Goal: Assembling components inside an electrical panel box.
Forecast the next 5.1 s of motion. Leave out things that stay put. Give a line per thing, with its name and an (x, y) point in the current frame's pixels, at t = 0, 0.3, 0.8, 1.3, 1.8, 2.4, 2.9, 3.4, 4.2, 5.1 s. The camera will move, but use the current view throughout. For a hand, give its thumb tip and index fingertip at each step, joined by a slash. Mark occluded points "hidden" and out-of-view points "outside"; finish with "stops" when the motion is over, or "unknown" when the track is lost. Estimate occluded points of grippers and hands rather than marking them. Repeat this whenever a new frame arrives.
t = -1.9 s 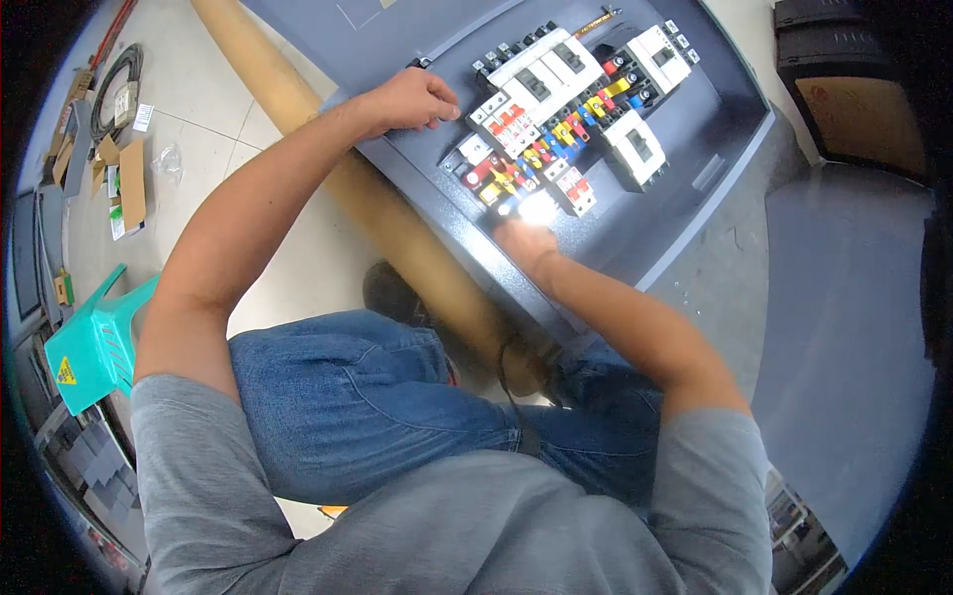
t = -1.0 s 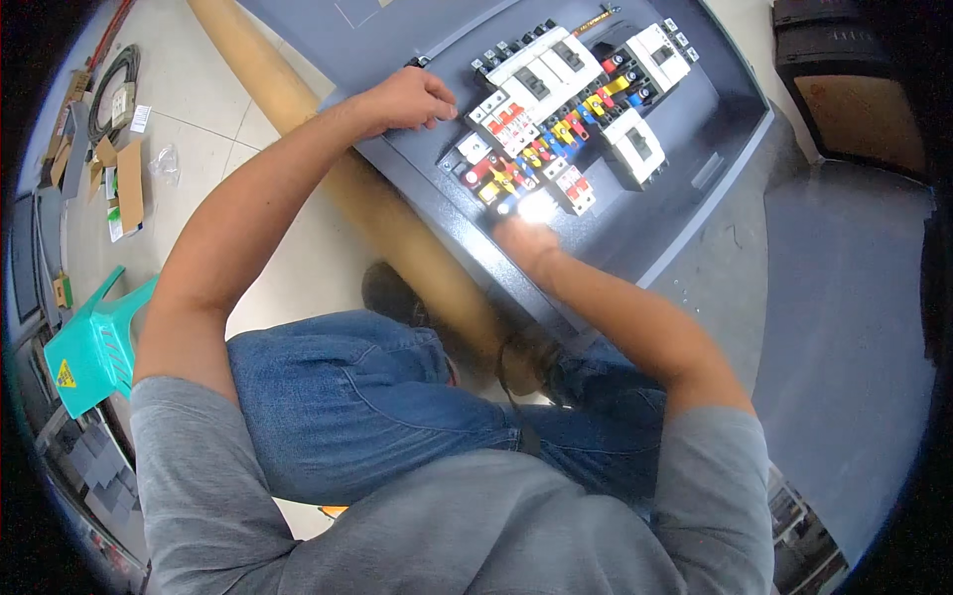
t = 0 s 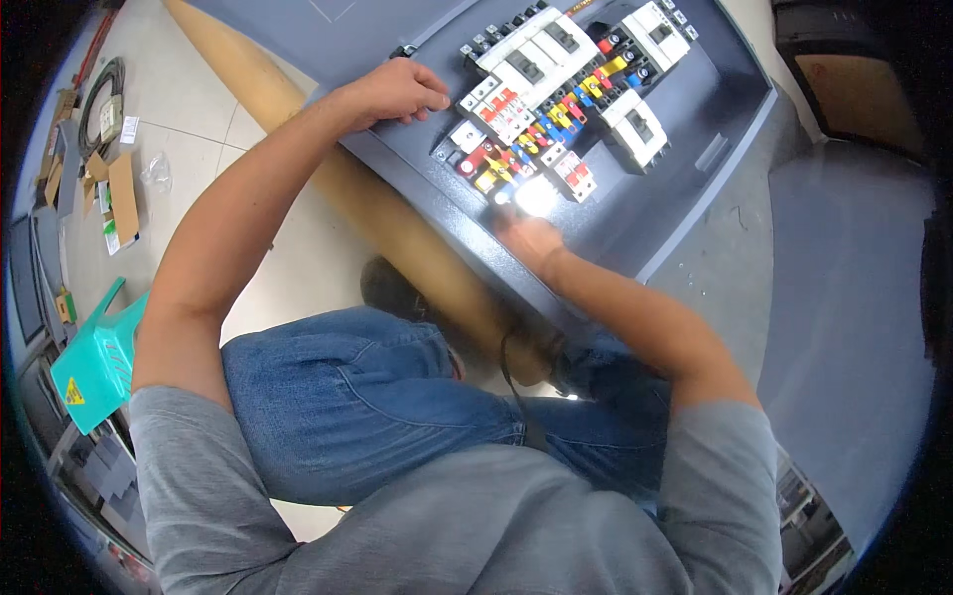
left hand: (443, 103)/(440, 99) (448, 117)/(442, 114) (446, 194)/(434, 187) (446, 196)/(434, 187) (454, 197)/(444, 190) (451, 200)/(439, 192) (478, 200)/(461, 197) (447, 205)/(429, 204) (444, 199)/(442, 195) (424, 147)/(417, 148)
right hand: (509, 236)/(509, 233) (538, 257)/(529, 251) (546, 256)/(546, 253) (540, 253)/(533, 249) (528, 243)/(522, 237) (634, 244)/(628, 238) (584, 197)/(582, 182) (697, 295)/(693, 295) (678, 270)/(682, 264) (513, 231)/(516, 231)

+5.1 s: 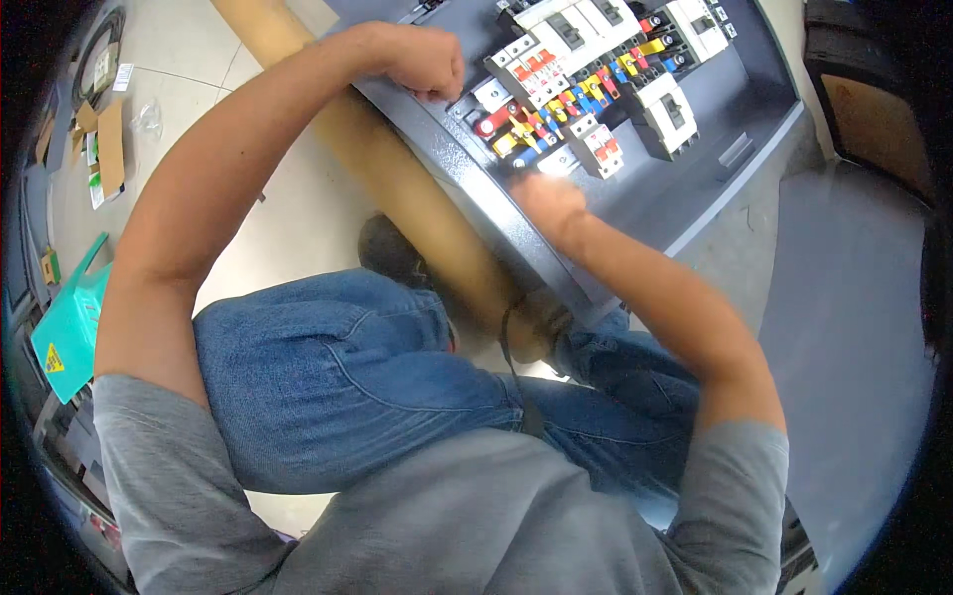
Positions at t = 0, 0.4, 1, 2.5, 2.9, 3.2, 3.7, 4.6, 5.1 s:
gray hinged panel cover with cutouts: (365, 7) (365, 7) (365, 7) (676, 85) (617, 88) (602, 90) (601, 93) (610, 92) (613, 92)
left hand: (445, 101)/(436, 102) (443, 90)/(434, 92) (455, 73)/(446, 71) (680, 355)/(709, 345) (619, 315)/(640, 294) (573, 284)/(582, 267) (558, 266)/(563, 255) (559, 269)/(561, 243) (561, 274)/(563, 248)
right hand: (527, 201)/(528, 201) (524, 199)/(525, 194) (530, 206)/(525, 194) (788, 120)/(793, 117) (726, 123)/(727, 124) (713, 123)/(718, 125) (713, 135)/(719, 133) (719, 128)/(724, 130) (724, 130)/(729, 134)

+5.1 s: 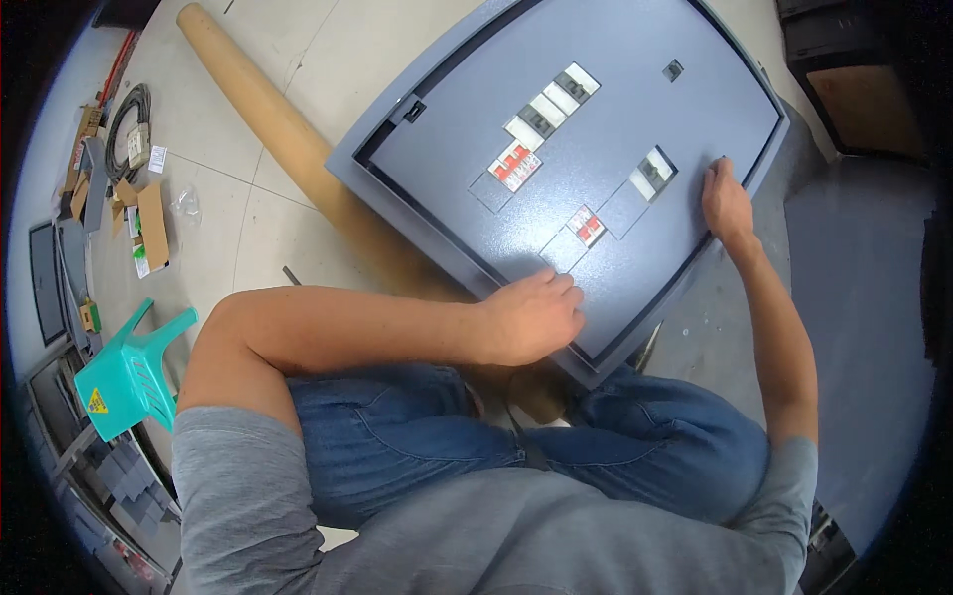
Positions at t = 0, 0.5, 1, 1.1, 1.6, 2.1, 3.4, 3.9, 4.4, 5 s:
gray hinged panel cover with cutouts: (588, 167) (594, 163) (591, 156) (591, 155) (589, 154) (590, 162) (581, 163) (613, 177) (531, 107) (357, 83)
left hand: (557, 344)/(556, 321) (551, 252)/(546, 221) (514, 189)/(500, 157) (511, 187)/(497, 158) (505, 171)/(498, 149) (438, 84)/(406, 47) (441, 91)/(394, 85) (491, 208)/(520, 132) (409, 161)/(424, 123) (284, 45)/(276, 43)
right hand: (708, 172)/(714, 174) (701, 180)/(707, 181) (698, 179)/(704, 180) (698, 180)/(703, 180) (711, 170)/(717, 171) (699, 179)/(704, 177) (693, 180)/(701, 178) (765, 151)/(765, 148) (812, 25)/(794, 9) (533, 281)/(539, 284)

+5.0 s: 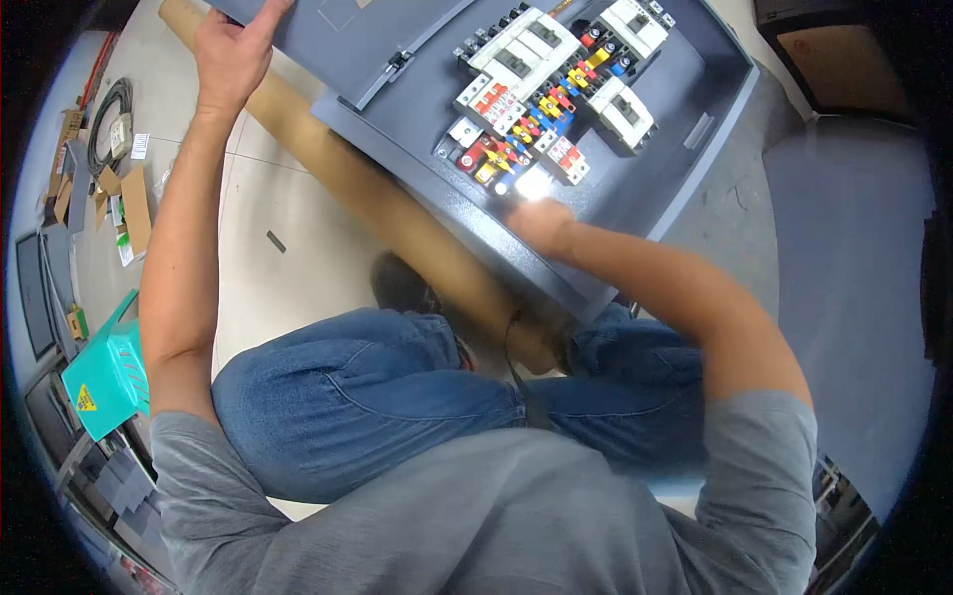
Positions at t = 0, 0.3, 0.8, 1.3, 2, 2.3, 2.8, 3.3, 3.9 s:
gray hinged panel cover with cutouts: (350, 27) (352, 28) (350, 27) (336, 11) outside outside (321, 29) outside outside
left hand: outside outside outside (287, 1)/outside (284, 1)/(280, 1) (284, 1)/(279, 3) (274, 4)/(266, 5) (236, 37)/(247, 11) (246, 30)/(236, 24)
right hand: (521, 223)/(527, 228) (521, 216)/(522, 214) (515, 213)/(518, 210) (516, 217)/(516, 211) (514, 220)/(517, 212) (515, 220)/(518, 212) (527, 236)/(526, 231) (693, 217)/(688, 197) (687, 267)/(692, 264)

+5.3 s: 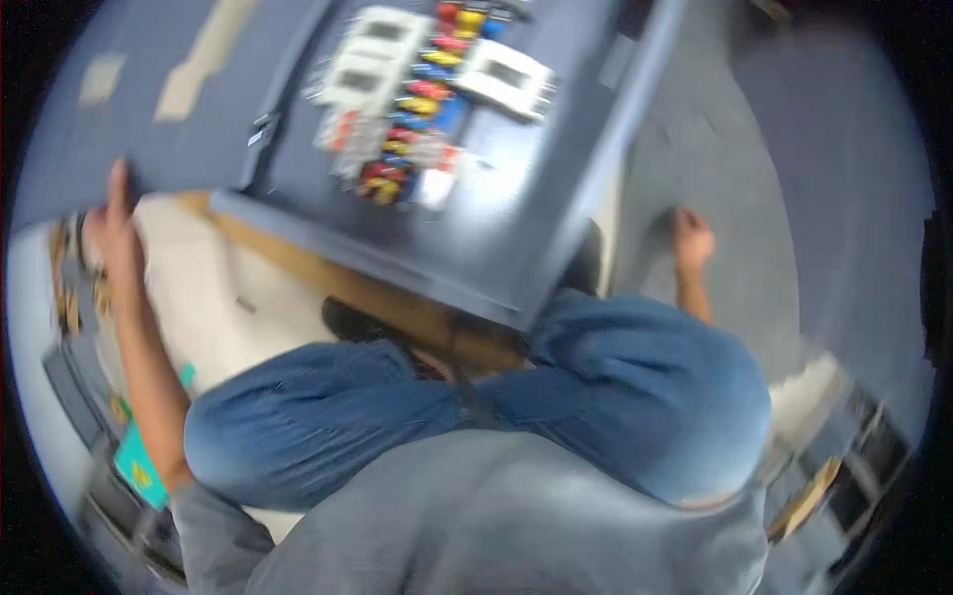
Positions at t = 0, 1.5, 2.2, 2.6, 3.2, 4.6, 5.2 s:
gray hinged panel cover with cutouts: (156, 89) (171, 70) (186, 95) (201, 115) (202, 95) (197, 108) (194, 111)
left hand: (124, 180)/(112, 164) (135, 146)/(143, 135) (129, 149)/(135, 132) (131, 151)/(136, 136) (134, 149)/(142, 137) (129, 148)/(134, 133) (130, 152)/(132, 135)
right hand: (682, 206)/(684, 206) (361, 189)/(369, 180) (334, 179)/(333, 174) (346, 197)/(351, 195) (368, 198)/(367, 190) (399, 226)/(410, 224) (364, 201)/(366, 186)

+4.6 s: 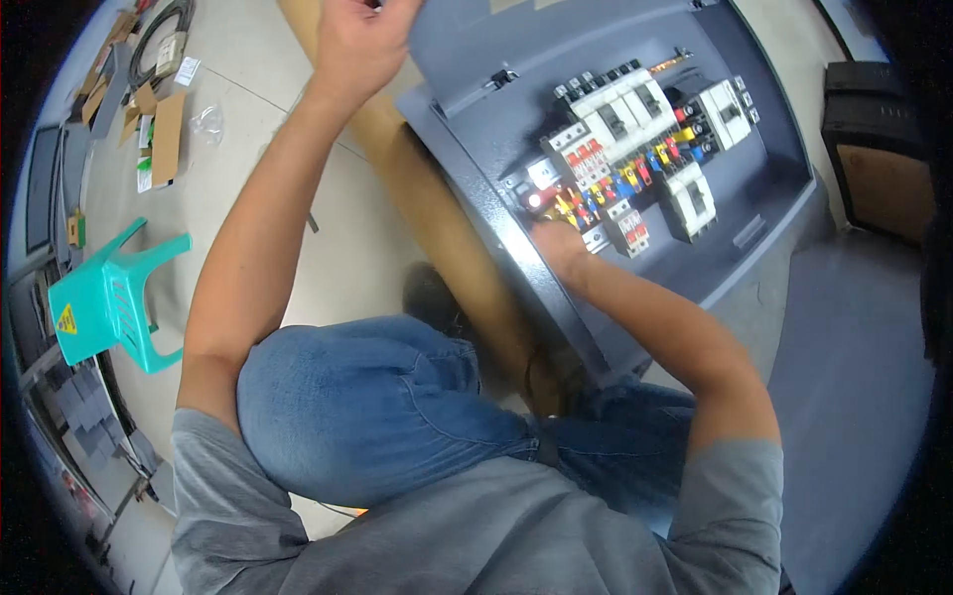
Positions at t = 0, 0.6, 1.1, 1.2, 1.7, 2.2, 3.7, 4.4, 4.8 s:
gray hinged panel cover with cutouts: (536, 27) (533, 27) (527, 15) (531, 15) outside (540, 4) outside outside outside
right hand: (528, 245)/(533, 248) (497, 201)/(504, 189) (505, 197)/(510, 185) (505, 198)/(510, 191) (507, 198)/(513, 196) (507, 194)/(513, 193) (503, 196)/(512, 193) (489, 193)/(496, 186) (488, 195)/(493, 183)

